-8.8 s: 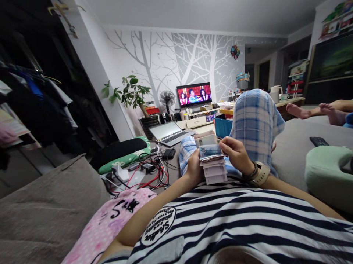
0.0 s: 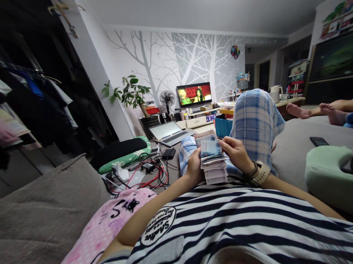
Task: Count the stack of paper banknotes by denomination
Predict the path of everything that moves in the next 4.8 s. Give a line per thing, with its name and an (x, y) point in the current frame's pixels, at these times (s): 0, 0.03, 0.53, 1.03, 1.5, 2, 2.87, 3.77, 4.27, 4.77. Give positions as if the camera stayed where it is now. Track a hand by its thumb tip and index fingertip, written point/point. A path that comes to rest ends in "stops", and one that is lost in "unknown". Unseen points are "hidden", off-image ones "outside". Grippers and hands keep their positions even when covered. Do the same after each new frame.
left hand: (203, 144)/(206, 147) (203, 145)/(206, 148) (208, 153)/(207, 152) (204, 144)/(208, 147) (207, 146)/(208, 148) (204, 144)/(207, 147) (206, 151)/(208, 154) (204, 143)/(209, 145) (208, 146)/(208, 149) (203, 145)/(209, 148)

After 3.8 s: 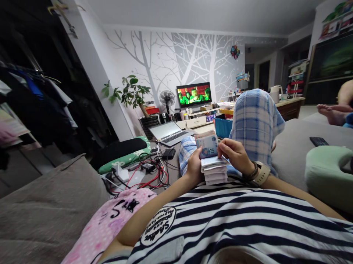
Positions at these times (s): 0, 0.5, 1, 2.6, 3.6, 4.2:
left hand: (204, 144)/(209, 145) (208, 147)/(208, 149) (203, 145)/(209, 149) (204, 146)/(207, 148) (204, 148)/(208, 150) (211, 156)/(210, 157)

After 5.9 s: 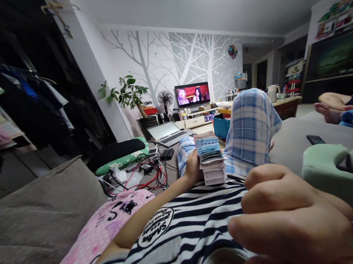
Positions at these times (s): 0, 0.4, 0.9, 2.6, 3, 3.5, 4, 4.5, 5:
left hand: (208, 158)/(208, 157) (209, 160)/(208, 157) (204, 156)/(204, 156) (200, 155)/(203, 156) (203, 154)/(207, 158) (204, 152)/(211, 152) (207, 156)/(208, 156) (197, 150)/(202, 152) (203, 151)/(206, 149)

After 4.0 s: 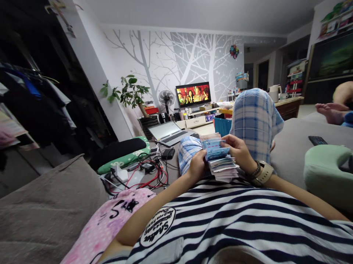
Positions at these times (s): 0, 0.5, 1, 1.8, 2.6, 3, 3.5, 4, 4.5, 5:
left hand: (213, 154)/(214, 155) (203, 148)/(208, 151) (209, 149)/(212, 147) (202, 146)/(209, 147) (205, 151)/(208, 157) (204, 148)/(208, 150) (206, 149)/(208, 151) (206, 152)/(209, 155) (205, 153)/(209, 157) (204, 148)/(208, 150)
right hand: (220, 144)/(221, 144) (223, 143)/(220, 154) (218, 145)/(226, 150) (219, 145)/(224, 149) (221, 143)/(223, 149) (222, 142)/(223, 151) (219, 143)/(224, 151) (220, 144)/(222, 148) stops

